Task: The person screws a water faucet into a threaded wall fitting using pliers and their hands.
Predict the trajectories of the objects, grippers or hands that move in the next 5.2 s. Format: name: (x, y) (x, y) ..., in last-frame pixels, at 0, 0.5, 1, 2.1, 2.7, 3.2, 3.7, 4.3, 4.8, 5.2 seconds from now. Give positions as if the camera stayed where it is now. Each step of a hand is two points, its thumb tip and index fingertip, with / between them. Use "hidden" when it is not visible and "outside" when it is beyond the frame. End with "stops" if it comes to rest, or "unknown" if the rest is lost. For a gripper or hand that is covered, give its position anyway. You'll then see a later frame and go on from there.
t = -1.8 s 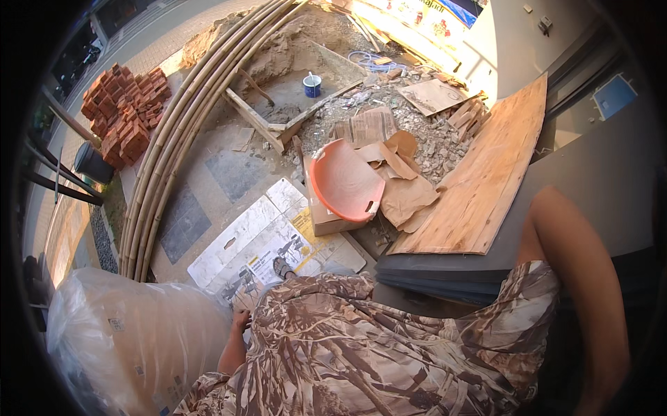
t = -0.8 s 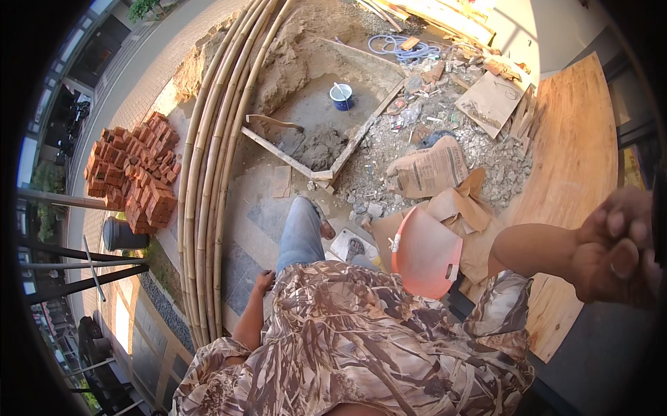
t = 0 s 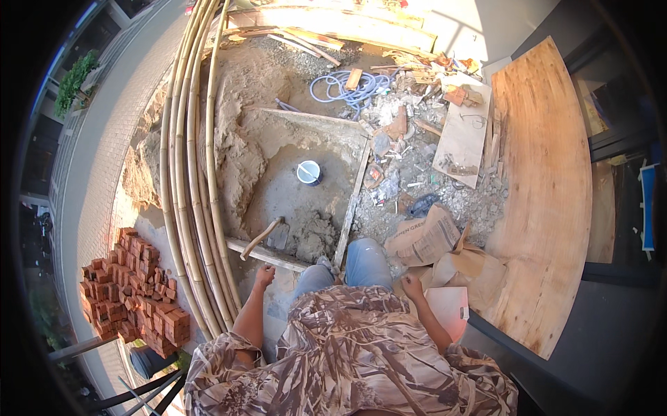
left hand: (274, 267)/(274, 268) (303, 185)/(302, 189) (295, 120)/(293, 126) (298, 57)/(297, 61) (307, 44)/(305, 49) (361, 24)/(359, 29) stops
right hand: (401, 279)/(403, 279) (413, 214)/(413, 218) (419, 97)/(416, 100) (375, 98)/(371, 101) (353, 91)/(348, 95) (365, 64)/(361, 66) (405, 74)/(405, 76) (416, 89)/(421, 92) (427, 89)/(425, 91) (425, 91)/(424, 93)

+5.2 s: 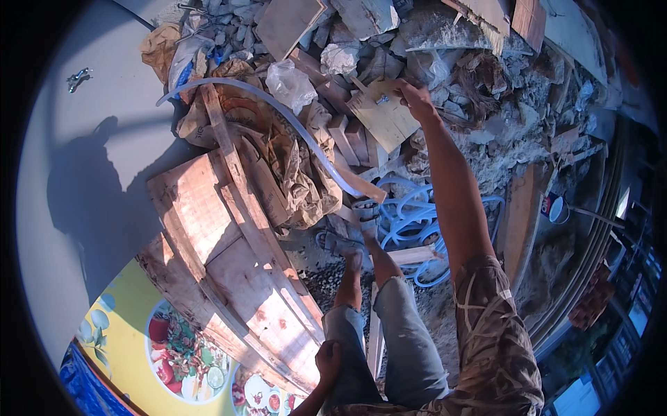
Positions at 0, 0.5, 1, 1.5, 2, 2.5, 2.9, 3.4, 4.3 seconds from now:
small shiny replacement faucet valve: (382, 100) (378, 100) (409, 231) (547, 173) outside hidden hidden hidden hidden
left hand: (335, 345)/(336, 344) (331, 345)/(331, 343) (314, 337)/(314, 333) (304, 318)/(306, 312) unknown
right hand: (392, 84)/(390, 84) (373, 98)/(383, 97) (425, 192)/(412, 204) (537, 111)/(525, 141) outside unknown

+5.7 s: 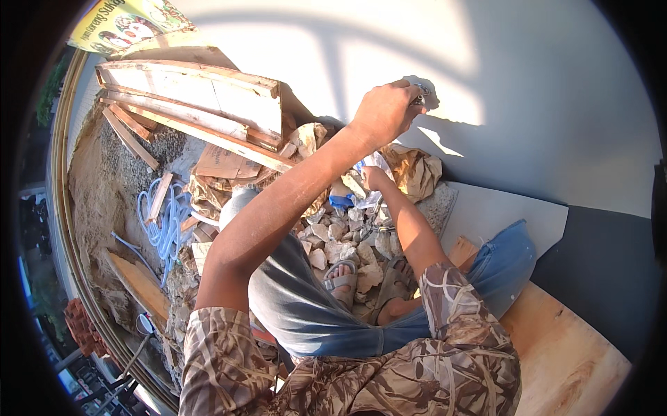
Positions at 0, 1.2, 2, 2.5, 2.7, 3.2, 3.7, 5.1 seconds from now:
metal pliers with dark handles: hidden (404, 166) (413, 123) (414, 124) (416, 123) (419, 122) (413, 125) (406, 121)
left hand: (424, 110)/(421, 96) (376, 165)/(374, 151) (391, 134)/(392, 126) (397, 142)/(397, 129) (403, 143)/(401, 130) (417, 146)/(414, 133) (389, 136)/(392, 123) (377, 125)/(377, 111)
right hand: (369, 181)/(367, 171) (414, 209)/(412, 221) (413, 160)/(414, 175) (422, 163)/(422, 175) (429, 162)/(429, 175) (447, 151)/(456, 143) (415, 166)/(412, 152) (393, 169)/(384, 131)

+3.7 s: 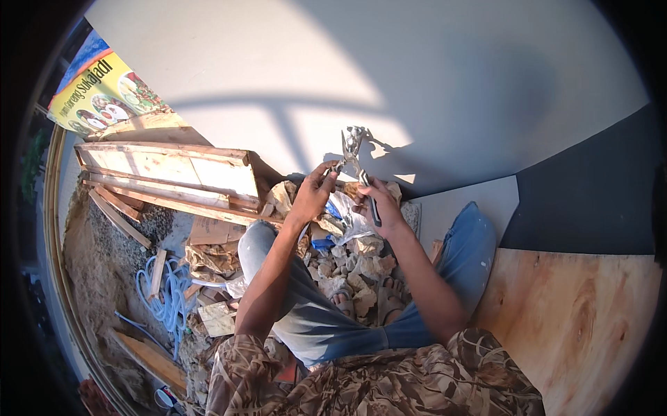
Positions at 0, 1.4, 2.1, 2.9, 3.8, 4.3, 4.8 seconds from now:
left hand: (335, 175)/(336, 165) (323, 168)/(322, 158) (314, 171)/(311, 161) (322, 177)/(319, 165) (318, 168)/(311, 155) (319, 172)/(302, 166) (336, 180)/(321, 178)
right hand: (361, 190)/(357, 181) (344, 198)/(331, 171) (340, 198)/(328, 165) (348, 195)/(329, 166) (346, 187)/(331, 164) (348, 182)/(321, 156) (365, 175)/(332, 164)

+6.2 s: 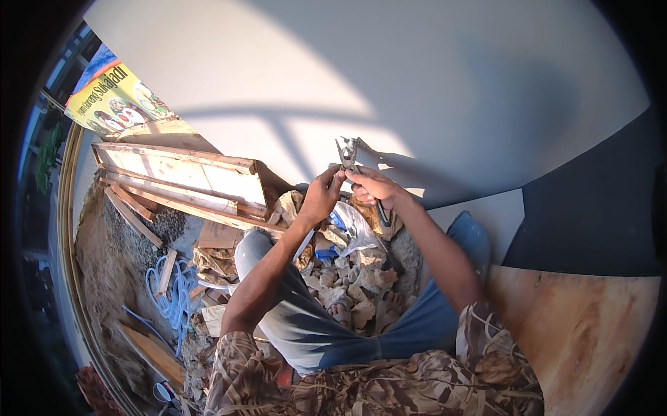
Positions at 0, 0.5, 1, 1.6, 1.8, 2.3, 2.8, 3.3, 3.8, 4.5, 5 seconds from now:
metal pliers with dark handles: (349, 165) (357, 164) (364, 162) (383, 229) (389, 235) (394, 237) (416, 233) (390, 263) (380, 262) (367, 270) (362, 274)
chrome faucet handle with stem: (348, 146) (353, 147) (355, 145) (358, 142) (359, 144) (363, 143) (359, 143) (350, 148) (356, 143) (361, 143) (357, 148)
left hand: (344, 174)/(339, 167) (354, 178)/(347, 166) (360, 191)/(353, 173) (367, 252)/(366, 247) (372, 256)/(374, 252) (376, 259)/(381, 256) (397, 256)/(400, 250) (405, 271)/(402, 269) (402, 265)/(401, 259) (388, 278)/(386, 271) (385, 278)/(385, 269)
right hand: (349, 175)/(343, 181) (358, 172)/(364, 180) (365, 175)/(369, 179) (347, 148)/(371, 146) (349, 149)/(372, 145) (358, 152)/(372, 144) (355, 153)/(359, 143) (354, 154)/(351, 144) (361, 151)/(355, 143) (366, 153)/(360, 143) (357, 154)/(353, 146)

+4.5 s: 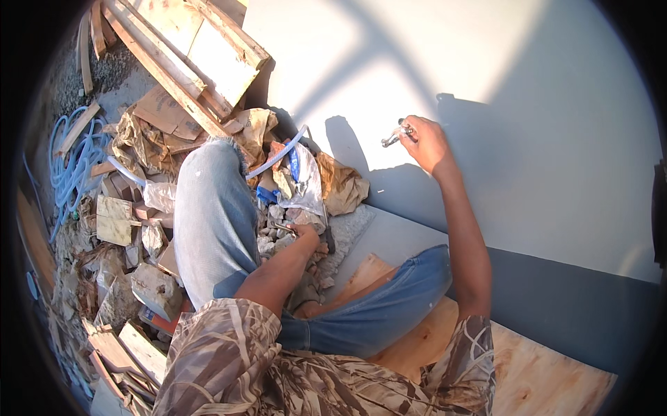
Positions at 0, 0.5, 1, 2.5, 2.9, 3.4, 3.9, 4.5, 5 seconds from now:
chrome faucet handle with stem: (407, 130) (406, 133) (430, 132) hidden hidden hidden hidden hidden hidden
left hand: (306, 247)/(305, 239) (304, 246)/(306, 237) (302, 246)/(305, 240) (293, 230)/(292, 228) (296, 224)/(294, 222) (399, 135)/(401, 124) (395, 133)/(398, 124) (389, 140)/(389, 129) (372, 142)/(384, 138)
right hand: (405, 141)/(406, 129) (401, 138)/(403, 128) (424, 131)/(420, 123) (319, 202)/(317, 203) (316, 199)/(315, 201) (298, 196)/(299, 194) (310, 187)/(312, 187) (405, 123)/(410, 137) (407, 128)/(412, 133)

